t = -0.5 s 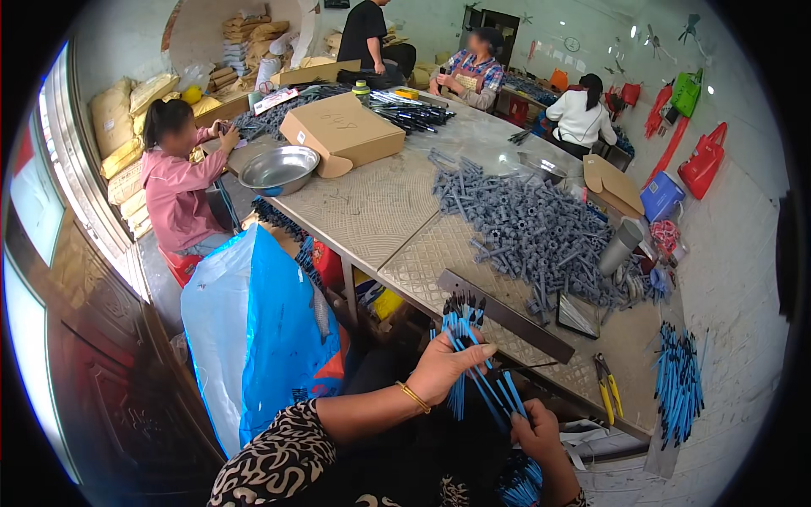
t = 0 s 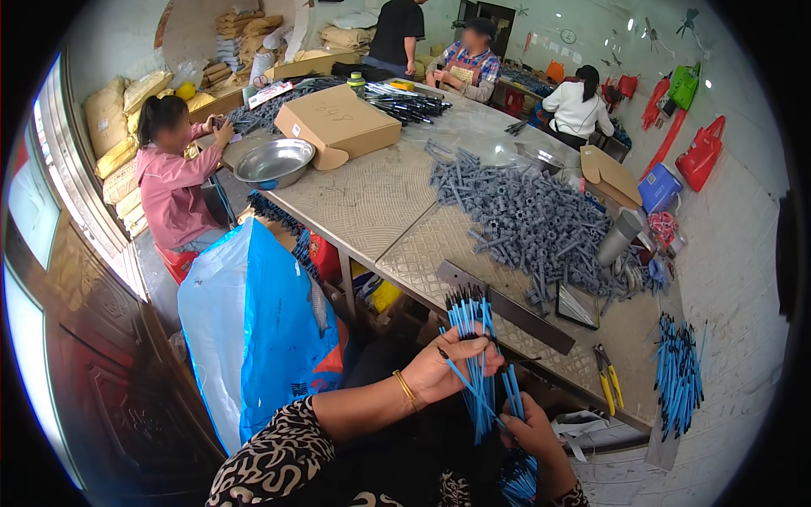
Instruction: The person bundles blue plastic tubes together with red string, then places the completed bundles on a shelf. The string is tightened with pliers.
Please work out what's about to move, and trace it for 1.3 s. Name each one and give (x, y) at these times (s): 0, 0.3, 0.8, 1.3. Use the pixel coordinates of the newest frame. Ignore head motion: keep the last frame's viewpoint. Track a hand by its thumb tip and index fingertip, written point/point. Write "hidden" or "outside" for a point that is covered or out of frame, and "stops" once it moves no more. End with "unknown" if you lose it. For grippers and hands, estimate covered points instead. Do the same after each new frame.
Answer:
bunch of blue plastic tubes with black tips: (475, 361) (462, 345) (496, 366) (473, 369)
left hand: (476, 332)/(488, 326) (473, 324)/(471, 313) (487, 354)/(497, 351) (472, 381)/(481, 377)
right hand: (504, 420)/(507, 414) (499, 421)/(519, 386) (601, 379)/(604, 371) (654, 371)/(655, 373)

